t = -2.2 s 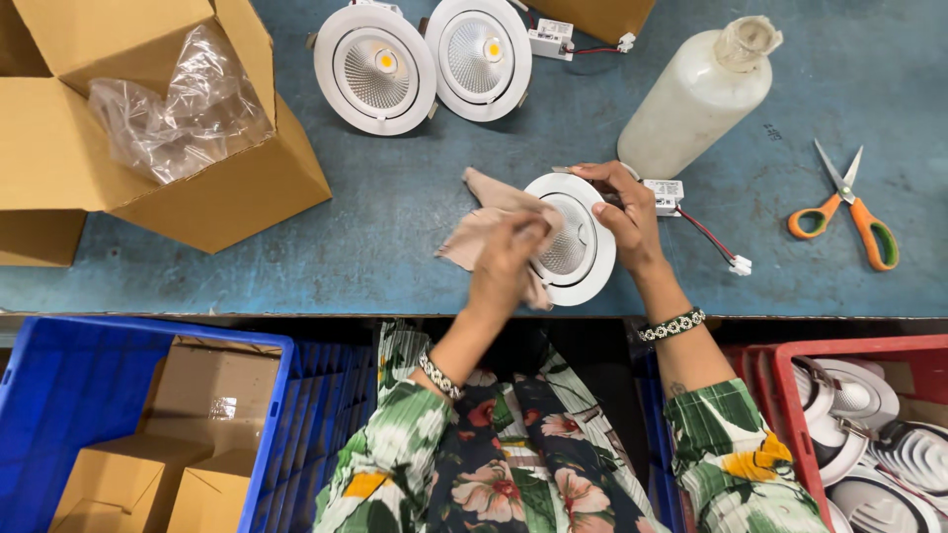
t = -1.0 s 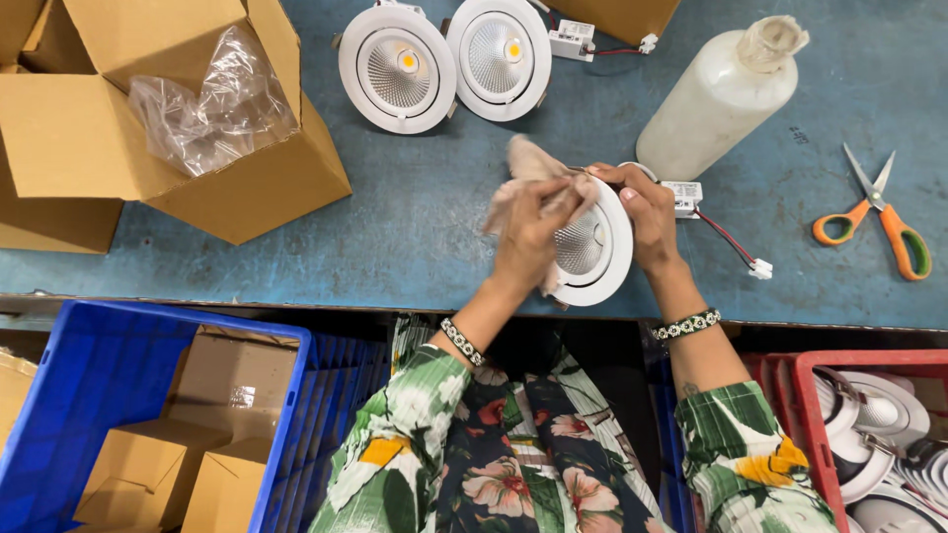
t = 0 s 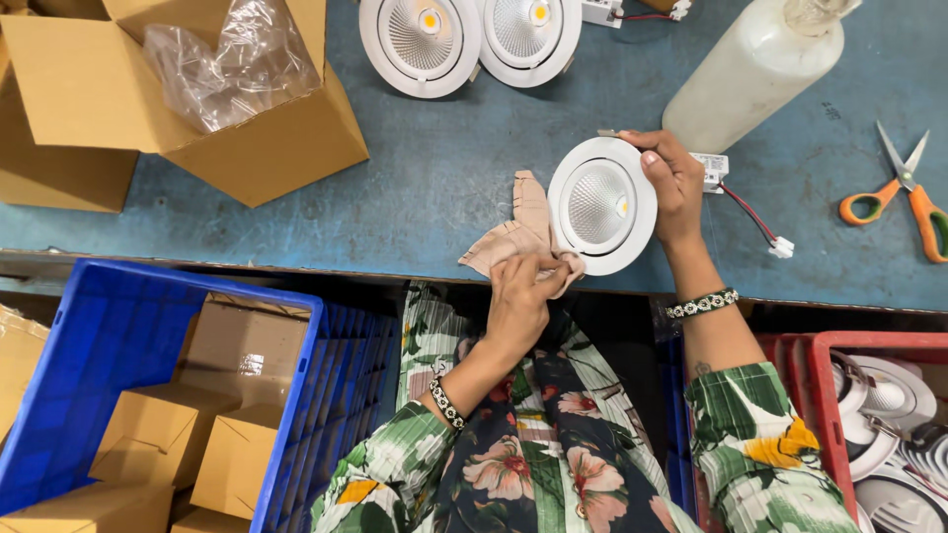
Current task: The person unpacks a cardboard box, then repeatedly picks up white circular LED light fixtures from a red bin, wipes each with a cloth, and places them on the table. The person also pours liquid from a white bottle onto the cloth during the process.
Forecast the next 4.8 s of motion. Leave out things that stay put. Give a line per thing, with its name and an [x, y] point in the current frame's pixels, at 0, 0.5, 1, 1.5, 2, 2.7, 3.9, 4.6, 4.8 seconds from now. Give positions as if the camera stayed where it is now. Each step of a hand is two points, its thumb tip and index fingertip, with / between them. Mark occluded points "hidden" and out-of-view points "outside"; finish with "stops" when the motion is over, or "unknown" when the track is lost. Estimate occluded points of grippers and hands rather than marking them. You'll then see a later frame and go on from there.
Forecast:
pinkish-beige cloth: [518, 234] [524, 230] [558, 252] [571, 153] [609, 191] [596, 183] [523, 164] [520, 214] [556, 197]
white round LED light fixture: [601, 206] [601, 208] [599, 208] [604, 215] [589, 214] [603, 222] stops
left hand: [546, 284]/[569, 267] [541, 273]/[565, 254] [570, 290]/[601, 268] [601, 198]/[632, 165] [614, 245]/[649, 217] [587, 245]/[620, 236] [562, 207]/[578, 189] [562, 226]/[576, 206] [583, 241]/[605, 227]
right hand: [647, 154]/[626, 140] [646, 156]/[624, 142] [646, 158]/[624, 141] [650, 157]/[624, 142] [644, 166]/[626, 153] [655, 164]/[621, 152] [644, 165]/[619, 153] [626, 165]/[608, 160] [638, 170]/[617, 158]

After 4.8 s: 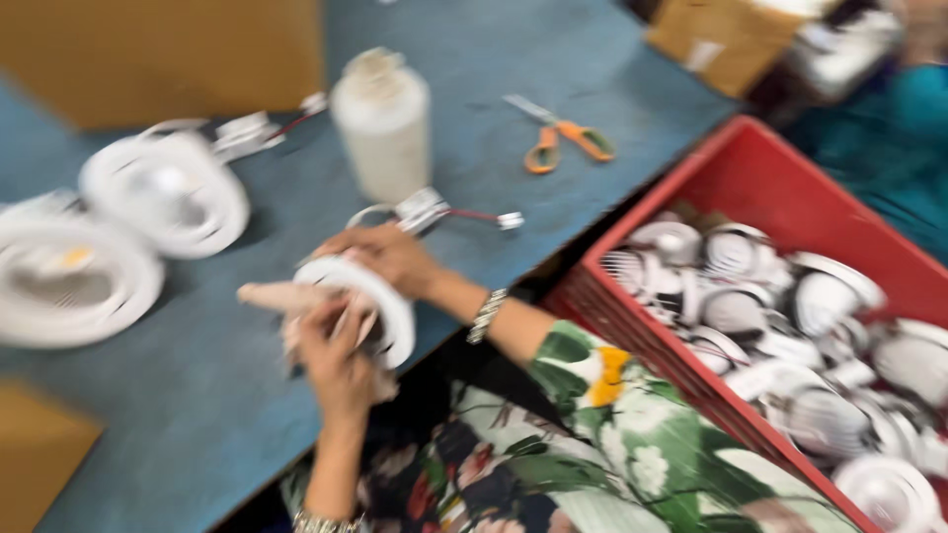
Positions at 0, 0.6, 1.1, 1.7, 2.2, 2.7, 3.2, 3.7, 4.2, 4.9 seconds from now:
pinkish-beige cloth: [308, 311] [325, 298] [314, 357] [216, 364] [169, 394] [169, 394] [169, 394] [169, 394] [169, 394] [218, 371]
white round LED light fixture: [355, 308] [372, 311] [364, 308] [355, 295] [365, 300] [407, 294] [385, 270] [291, 217] [201, 164] [209, 184]
left hand: [360, 328]/[366, 306] [362, 344]/[380, 322] [365, 382]/[376, 350] [174, 375]/[151, 351] [324, 338]/[289, 311] [316, 338]/[306, 316] [282, 355]/[278, 337] [244, 383]/[231, 367] [249, 381]/[226, 365] [162, 378]/[117, 374]
right hand: [350, 251]/[329, 250] [362, 254]/[340, 251] [364, 252]/[341, 252] [360, 269]/[328, 233] [379, 282]/[344, 239] [415, 264]/[404, 233] [402, 228]/[389, 211] [293, 167]/[279, 157] [192, 109]/[199, 106] [646, 246]/[647, 246]

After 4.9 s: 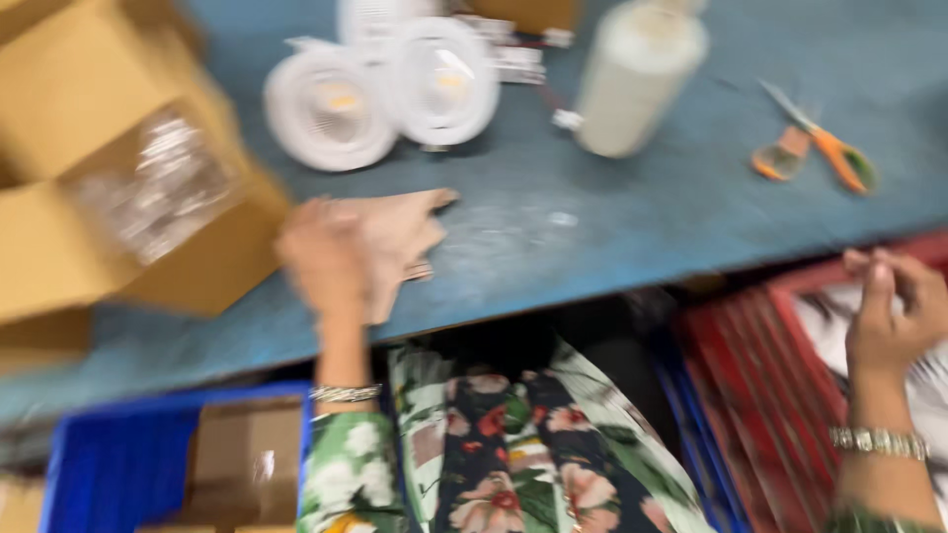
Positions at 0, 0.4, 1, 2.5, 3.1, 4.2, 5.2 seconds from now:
pinkish-beige cloth: [388, 240] [375, 236] [430, 242] [408, 239] [414, 251] [421, 232] [443, 245]
white round LED light fixture: [837, 311] [837, 311] [862, 318] outside [527, 229] [494, 209] [502, 210]
left hand: [351, 229]/[323, 213] [355, 236]/[312, 209] [415, 189]/[420, 186] [345, 224]/[362, 216] [358, 222]/[366, 214] [497, 213]/[482, 182] [511, 275]/[513, 246]
right hand: [871, 269]/[871, 270] [890, 360]/[930, 365] [803, 320]/[833, 323] outside [545, 266]/[510, 251] [530, 238]/[529, 149] [519, 238]/[529, 165]

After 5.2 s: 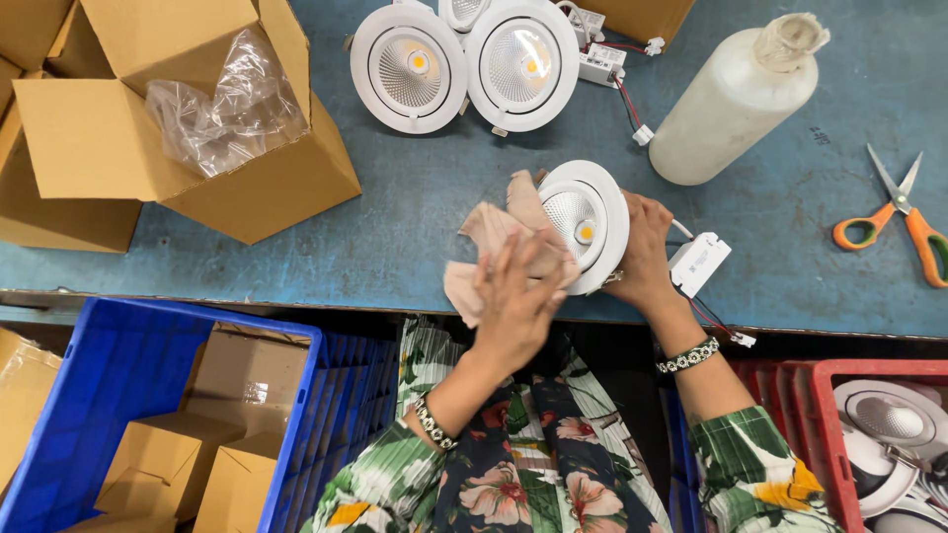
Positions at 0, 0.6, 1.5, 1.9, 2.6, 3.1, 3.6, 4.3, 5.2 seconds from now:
pinkish-beige cloth: [501, 244] [474, 258] [440, 260] [516, 256] [483, 195] [512, 294] [494, 293] [477, 255] [486, 258]
left hand: [558, 292]/[569, 264] [461, 221]/[464, 217] [509, 260]/[519, 244] [587, 265]/[595, 253] [543, 214]/[551, 202] [500, 252]/[508, 240] [533, 266]/[534, 204] [475, 227]/[475, 206] [495, 243]/[511, 231]
right hand: [575, 259]/[608, 191] [582, 266]/[610, 190] [584, 261]/[608, 189] [578, 256]/[609, 185] [584, 266]/[602, 191] [587, 265]/[603, 194] [603, 269]/[609, 200] [605, 252]/[607, 191] [593, 259]/[602, 191]

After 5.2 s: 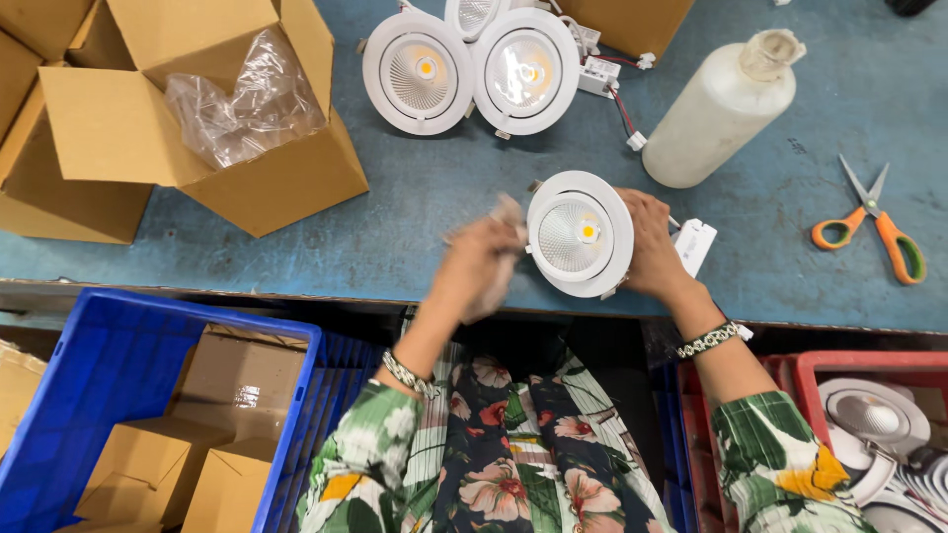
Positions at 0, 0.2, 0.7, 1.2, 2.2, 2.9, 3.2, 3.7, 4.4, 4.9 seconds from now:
pinkish-beige cloth: [493, 259] [538, 171] [514, 236] [439, 283] [541, 334] [548, 318] [524, 314] [483, 281] [528, 326] [531, 311]
white round LED light fixture: [579, 234] [585, 239] [566, 239] [572, 250] [558, 243] [561, 230] [558, 228] [560, 228] [586, 271] [582, 261]
left hand: [502, 245]/[518, 234] [539, 211]/[555, 202] [528, 257]/[535, 241] [449, 258]/[462, 243] [533, 302]/[545, 296] [531, 317]/[557, 295] [511, 297]/[535, 287] [467, 259]/[479, 247] [551, 305]/[538, 250] [547, 278]/[533, 246]
right hand: [594, 264]/[605, 199] [596, 269]/[608, 204] [592, 293]/[618, 205] [589, 280]/[613, 216] [583, 290]/[612, 213] [582, 281]/[615, 202] [585, 284]/[605, 198] [574, 224]/[592, 167] [644, 267]/[641, 237] [643, 265]/[658, 228]

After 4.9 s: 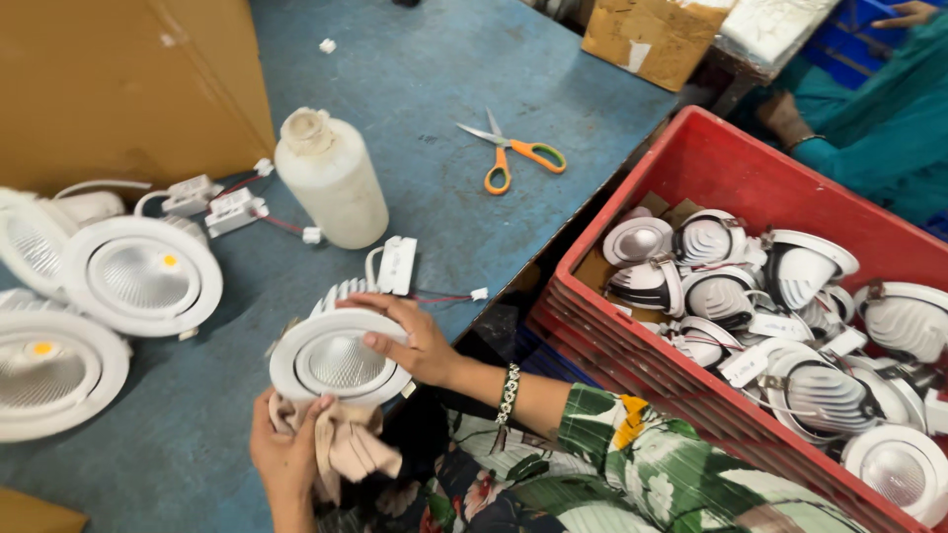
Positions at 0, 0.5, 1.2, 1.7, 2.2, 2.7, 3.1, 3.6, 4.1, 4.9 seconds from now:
pinkish-beige cloth: [344, 441] [247, 468] [281, 406] [303, 409] [275, 409] [276, 432] [289, 429] [295, 430] [282, 429] [280, 383]
white round LED light fixture: [342, 360] [323, 366] [328, 360] [356, 351] [358, 356] [358, 356] [358, 356] [358, 356] [358, 356] [350, 352]
white plastic bottle: [330, 179] [330, 179] [330, 179] [330, 179] [330, 172] [200, 296] [129, 374] [152, 361] [240, 229] [309, 180]
left hand: [327, 404]/[291, 391] [203, 459]/[182, 442] [318, 369]/[305, 333] [282, 383]/[269, 350] [233, 400]/[215, 376] [225, 421]/[214, 393] [234, 411]/[225, 384] [239, 408]/[229, 382] [235, 412]/[222, 384] [299, 392]/[256, 369]
right hand: [365, 344]/[352, 301] [329, 323]/[306, 319] [330, 313]/[309, 316] [365, 317]/[355, 303] [351, 185]/[388, 113] [280, 293]/[188, 288] [213, 350]/[154, 399] [254, 342]/[165, 392] [275, 253]/[243, 161] [331, 311]/[307, 317]

